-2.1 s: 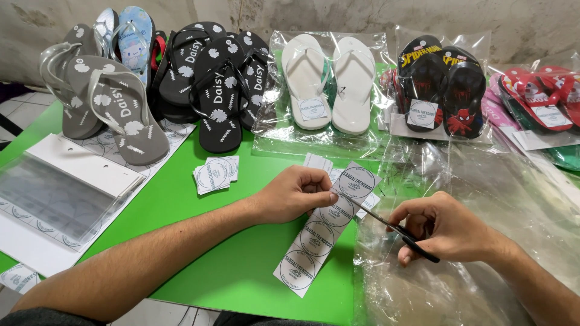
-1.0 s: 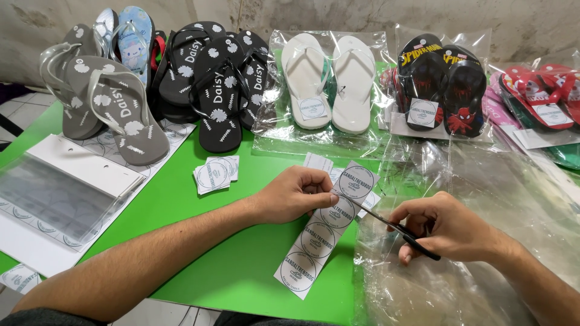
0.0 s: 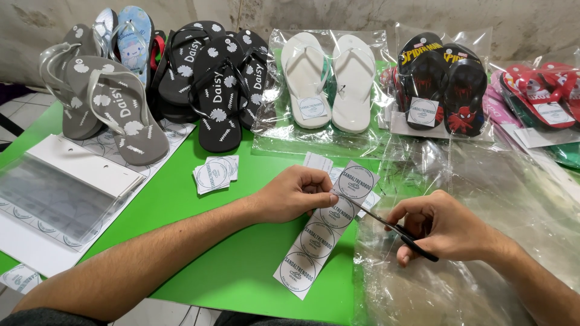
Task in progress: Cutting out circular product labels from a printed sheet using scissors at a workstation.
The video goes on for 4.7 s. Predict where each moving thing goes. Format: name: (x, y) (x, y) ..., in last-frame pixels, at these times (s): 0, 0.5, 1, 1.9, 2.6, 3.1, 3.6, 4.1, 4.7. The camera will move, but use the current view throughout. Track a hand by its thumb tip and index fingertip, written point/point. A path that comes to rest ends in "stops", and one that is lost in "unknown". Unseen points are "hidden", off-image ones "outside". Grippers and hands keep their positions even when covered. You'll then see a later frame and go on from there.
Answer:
strip of printed round labels: (323, 232) (323, 232) (322, 232) (323, 233) (319, 242) (318, 245) (315, 251) (296, 243) (288, 242)
single square-cut round label: hidden hidden hidden hidden (349, 181) (347, 180) (317, 185) (317, 178) (340, 183)
left hand: (337, 199)/(325, 206) (337, 200)/(324, 205) (337, 200)/(325, 206) (338, 201)/(326, 208) (338, 203)/(327, 208) (338, 203)/(327, 208) (340, 211)/(344, 207) (334, 211)/(333, 212) (331, 214)/(319, 221)
right hand: (390, 262)/(387, 237) (391, 260)/(391, 238) (392, 260)/(392, 238) (389, 264)/(386, 238) (394, 247)/(384, 237) (390, 262)/(392, 242) (388, 264)/(389, 244) (393, 267)/(395, 245) (395, 259)/(392, 245)

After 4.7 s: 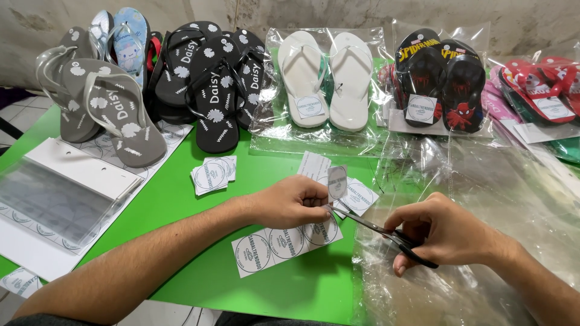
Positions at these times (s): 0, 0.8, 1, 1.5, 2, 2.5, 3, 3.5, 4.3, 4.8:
black-handled scissors: (388, 235) (390, 234) (392, 228) (396, 198) (394, 197) (404, 172) (439, 154) (469, 140) (480, 137) (433, 216)
strip of printed round labels: (286, 243) (288, 237) (289, 239) (296, 214) (296, 213) (303, 206) (309, 204) (307, 205) (309, 207) (314, 201)
left hand: (329, 214)/(317, 221) (331, 210)/(315, 218) (329, 211)/(313, 217) (323, 176)/(314, 190) (315, 185)/(319, 184) (327, 176)/(327, 176) (320, 188)/(330, 172) (319, 189)/(327, 176) (320, 193)/(329, 179) (331, 185)/(328, 179)
right hand: (394, 257)/(391, 244) (396, 252)/(385, 245) (409, 239)/(389, 236) (390, 222)/(384, 201) (398, 211)/(382, 197) (404, 201)/(392, 176) (435, 190)/(423, 156) (473, 162)/(460, 143) (480, 159)/(469, 153) (442, 244)/(429, 218)

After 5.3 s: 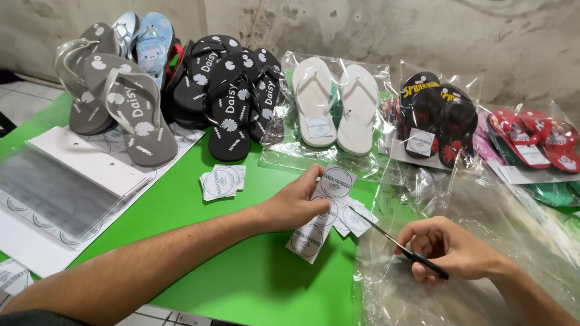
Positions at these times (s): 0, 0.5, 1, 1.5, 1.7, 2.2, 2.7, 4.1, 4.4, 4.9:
black-handled scissors: (404, 250) (405, 256) (411, 231) (437, 197) (430, 202) (425, 238) (411, 256) (409, 261) stops
strip of printed round labels: (322, 214) (327, 215) (324, 211) (325, 210) (324, 207) (324, 206) (331, 210) (340, 220) stops
left hand: (326, 204)/(331, 189) (338, 212)/(344, 209) (342, 208)/(346, 203) (341, 204)/(345, 203) (340, 201)/(344, 199) (334, 208)/(341, 199) (346, 209)/(349, 216) (352, 219)/(355, 227) stops
right hand: (404, 273)/(397, 260) (410, 278)/(396, 267) (428, 258)/(401, 229) (444, 219)/(423, 199) (435, 224)/(417, 204) (418, 267)/(417, 254) (414, 286)/(407, 280) (409, 293)/(402, 279) stops

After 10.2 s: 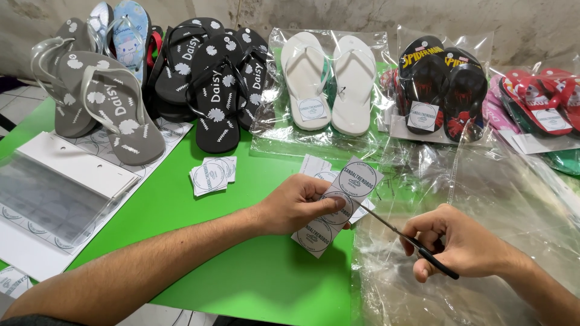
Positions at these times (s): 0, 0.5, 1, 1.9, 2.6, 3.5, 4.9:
left hand: (343, 202)/(350, 215) (344, 203)/(351, 216) (344, 202)/(351, 214) (342, 200)/(335, 218) (342, 202)/(307, 210) stops

